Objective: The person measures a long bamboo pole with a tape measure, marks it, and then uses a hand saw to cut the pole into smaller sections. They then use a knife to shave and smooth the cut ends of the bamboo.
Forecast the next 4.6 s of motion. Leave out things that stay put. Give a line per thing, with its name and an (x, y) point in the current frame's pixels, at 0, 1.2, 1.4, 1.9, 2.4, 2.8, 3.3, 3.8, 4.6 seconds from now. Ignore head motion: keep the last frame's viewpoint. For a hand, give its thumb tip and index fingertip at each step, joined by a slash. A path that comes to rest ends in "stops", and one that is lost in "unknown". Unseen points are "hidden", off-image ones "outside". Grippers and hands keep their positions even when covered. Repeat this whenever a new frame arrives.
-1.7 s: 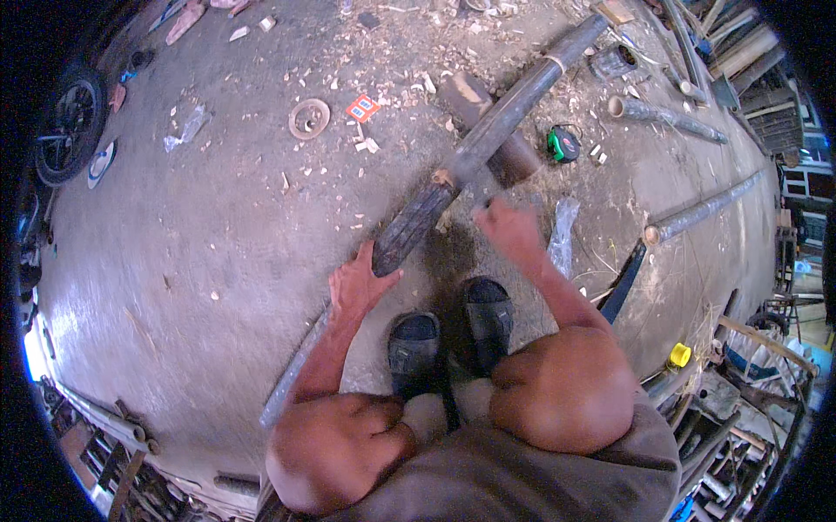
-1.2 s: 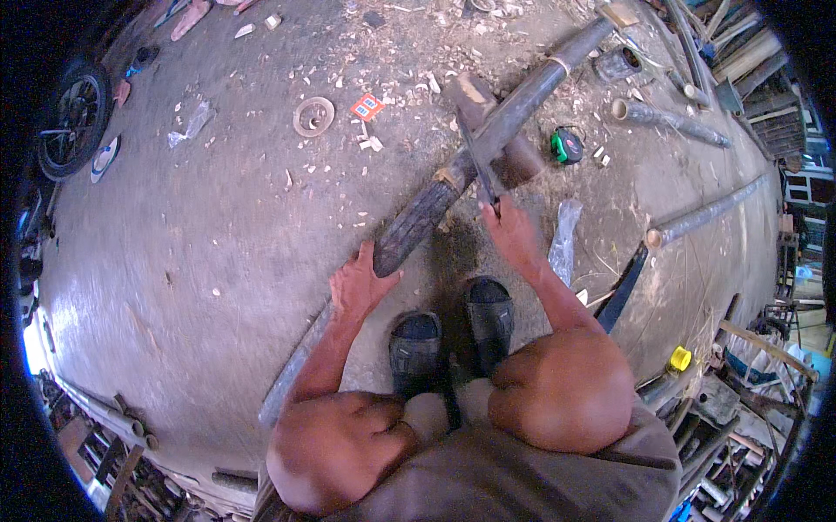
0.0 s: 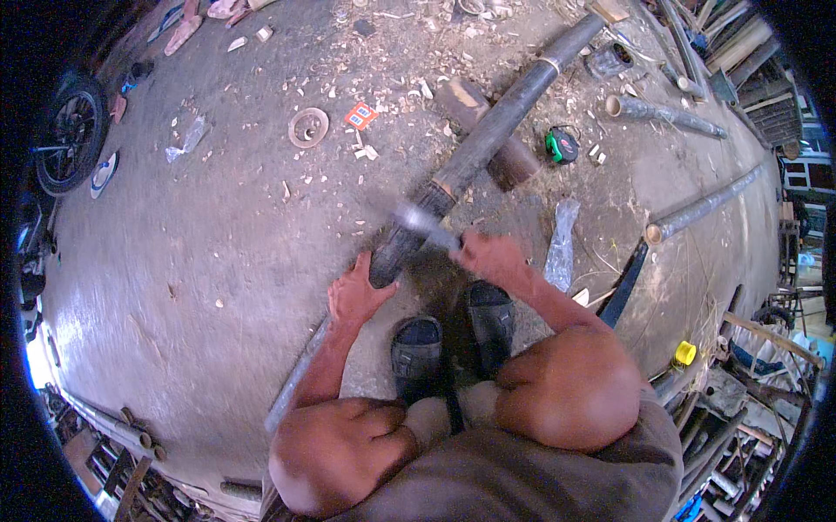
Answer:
large knife with wooden handle: (431, 231) (460, 204) (425, 245) (420, 246) (456, 201) (438, 221) (422, 244) (439, 222) (439, 214)
right hand: (459, 244)/(480, 238) (468, 230)/(488, 228) (463, 243)/(481, 235) (460, 246)/(478, 239) (466, 231)/(484, 225) (463, 234)/(479, 227) (455, 246)/(472, 232) (464, 235)/(479, 226) (461, 236)/(479, 231)

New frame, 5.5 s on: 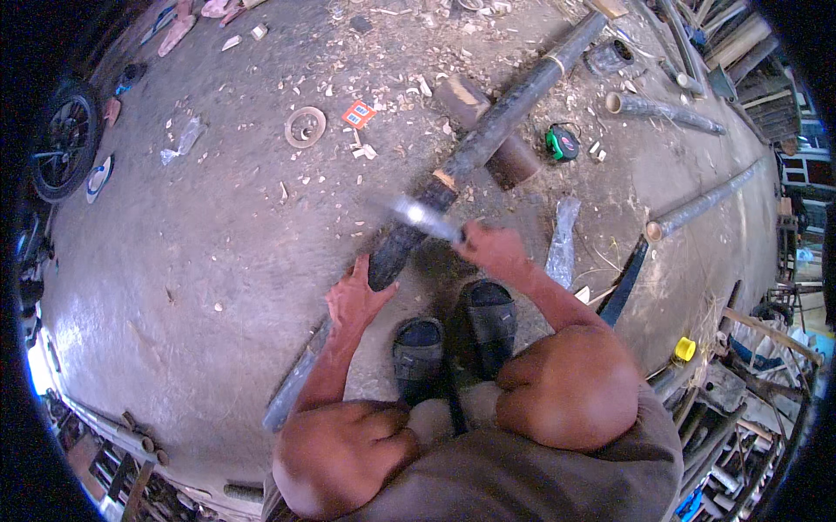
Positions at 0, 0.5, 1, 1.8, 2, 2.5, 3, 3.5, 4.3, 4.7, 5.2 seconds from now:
long dark bamboo pole: (444, 181) (441, 183) (442, 182) (441, 178) (442, 179) (448, 181) (437, 182) (448, 147) (467, 100) (433, 118) (444, 118)
large knife with wooden handle: (435, 226) (424, 232) (440, 216) (441, 214) (473, 178) (489, 174) (496, 176) (497, 132) (512, 127) (505, 157) (431, 156)
left hand: (395, 286)/(361, 251) (391, 289)/(361, 254) (391, 287)/(362, 254) (388, 284)/(361, 257) (387, 286)/(364, 261) (384, 283)/(371, 267) (352, 329)/(325, 297) (355, 329)/(324, 303) (377, 232)/(347, 200) (334, 251)/(303, 218) (361, 242)/(331, 212)
right hand: (464, 234)/(482, 226) (460, 240)/(477, 232) (462, 238)/(479, 230) (463, 235)/(479, 227) (468, 218)/(484, 214) (475, 214)/(492, 212) (481, 190)/(486, 200) (476, 145)/(474, 155) (499, 155)/(507, 148) (508, 192)/(518, 185) (446, 180)/(444, 193)

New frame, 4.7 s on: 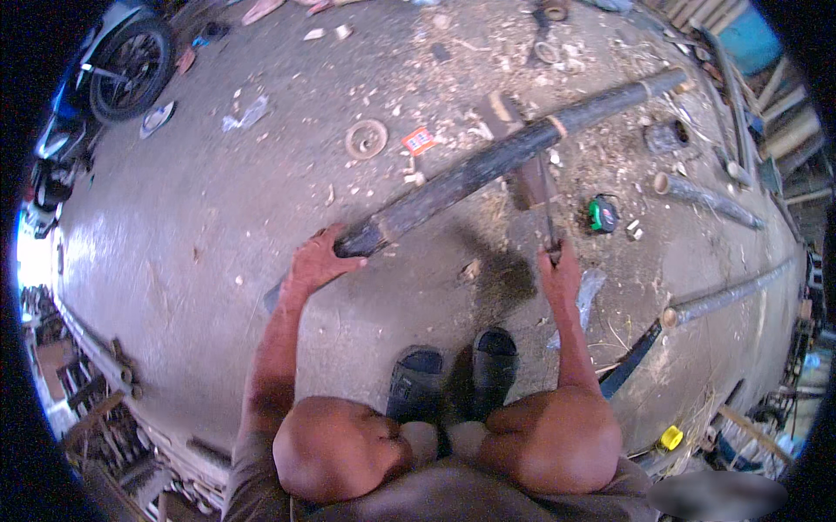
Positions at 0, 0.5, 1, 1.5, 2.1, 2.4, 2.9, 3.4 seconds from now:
long dark bamboo pole: (490, 162) (500, 164) (509, 180) (521, 182) (518, 183) (517, 187) (508, 184) (521, 187)
large knife with wooden handle: (547, 215) (479, 198) (488, 196) (492, 200) (501, 197) (534, 184) (466, 214) (472, 220)
left hand: (365, 263)/(344, 223) (393, 261)/(372, 225) (397, 297)/(373, 264) (400, 295)/(376, 263) (405, 297)/(383, 267) (404, 300)/(382, 270) (396, 301)/(376, 276) (396, 302)/(374, 277)
right hand: (542, 249)/(553, 245) (487, 225)/(482, 236) (495, 214)/(486, 234) (495, 218)/(490, 237) (501, 224)/(497, 243) (501, 220)/(502, 231) (488, 233)/(489, 252) (486, 237)/(491, 254)

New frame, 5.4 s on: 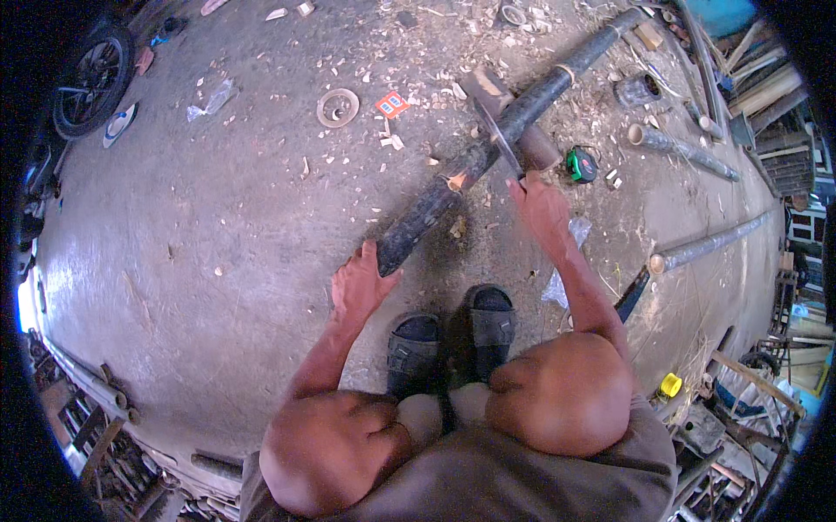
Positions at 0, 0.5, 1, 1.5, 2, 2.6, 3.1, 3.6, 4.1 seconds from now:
large knife with wooden handle: (506, 153) (446, 218) (430, 225) (461, 196) (495, 171) (476, 182) (491, 172) (457, 203) (426, 236)
right hand: (490, 207)/(506, 206) (453, 224)/(474, 223) (462, 230)/(484, 232) (468, 220)/(487, 223) (472, 213)/(491, 220) (473, 216)/(492, 221) (471, 217)/(490, 225) (472, 216)/(491, 221) (463, 234)/(483, 231)

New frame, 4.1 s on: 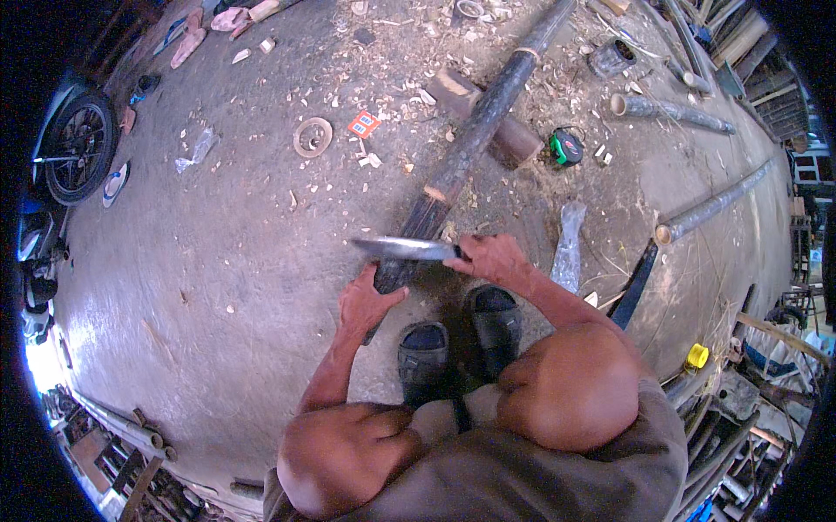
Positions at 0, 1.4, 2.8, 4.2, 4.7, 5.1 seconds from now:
large knife with wooden handle: (423, 249) (428, 248) (450, 216) (455, 207) (434, 236) (475, 176)
left hand: (407, 293)/(374, 261) (404, 291)/(392, 280) (394, 277)/(397, 291) (381, 264)/(391, 279) (379, 264)/(393, 285) (384, 265)/(389, 278)
right hand: (459, 242)/(480, 236) (460, 245)/(486, 241) (475, 220)/(492, 224) (468, 227)/(487, 226) (461, 241)/(483, 234) (475, 215)/(494, 218)

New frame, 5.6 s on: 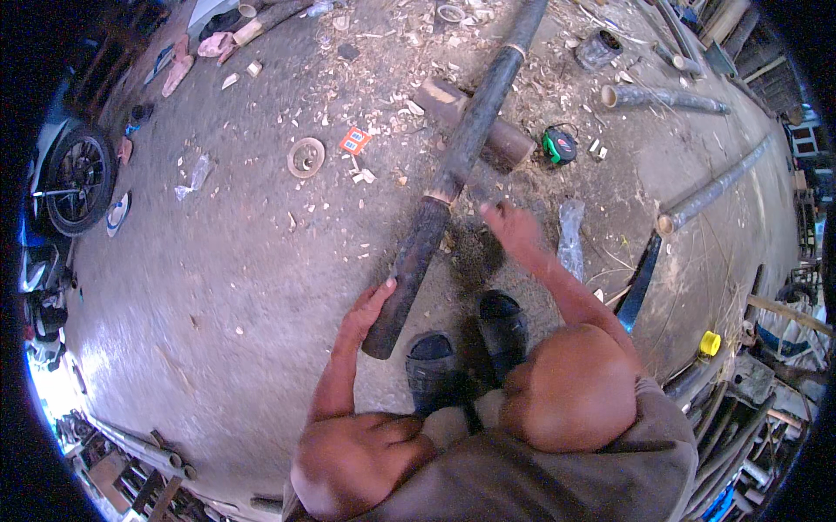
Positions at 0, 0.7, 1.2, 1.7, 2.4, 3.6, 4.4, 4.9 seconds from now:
long dark bamboo pole: (472, 133) (464, 133) (466, 133) (447, 129) (426, 171) (321, 255) (297, 307) (283, 323)
large knife with wooden handle: (472, 191) (425, 248) (521, 167) (549, 193) (534, 204) (534, 204) (534, 204) (516, 212)
short brown wooden log block: (474, 124) (474, 124) (474, 124) (474, 124) (464, 122) (448, 138) (405, 238) (405, 238)
left hand: (389, 281)/(394, 295) (381, 276)/(401, 297) (388, 279)/(400, 293) (349, 347)/(317, 318) (330, 327)/(302, 293) (313, 289)/(294, 256) (292, 340)/(267, 306) (358, 297)/(335, 262)
right hand: (469, 228)/(487, 226) (464, 237)/(484, 232) (519, 184)/(517, 207) (543, 225)/(558, 229) (491, 168)/(512, 136) (471, 191)/(497, 168) (517, 237)/(534, 209) (541, 235)/(553, 222)

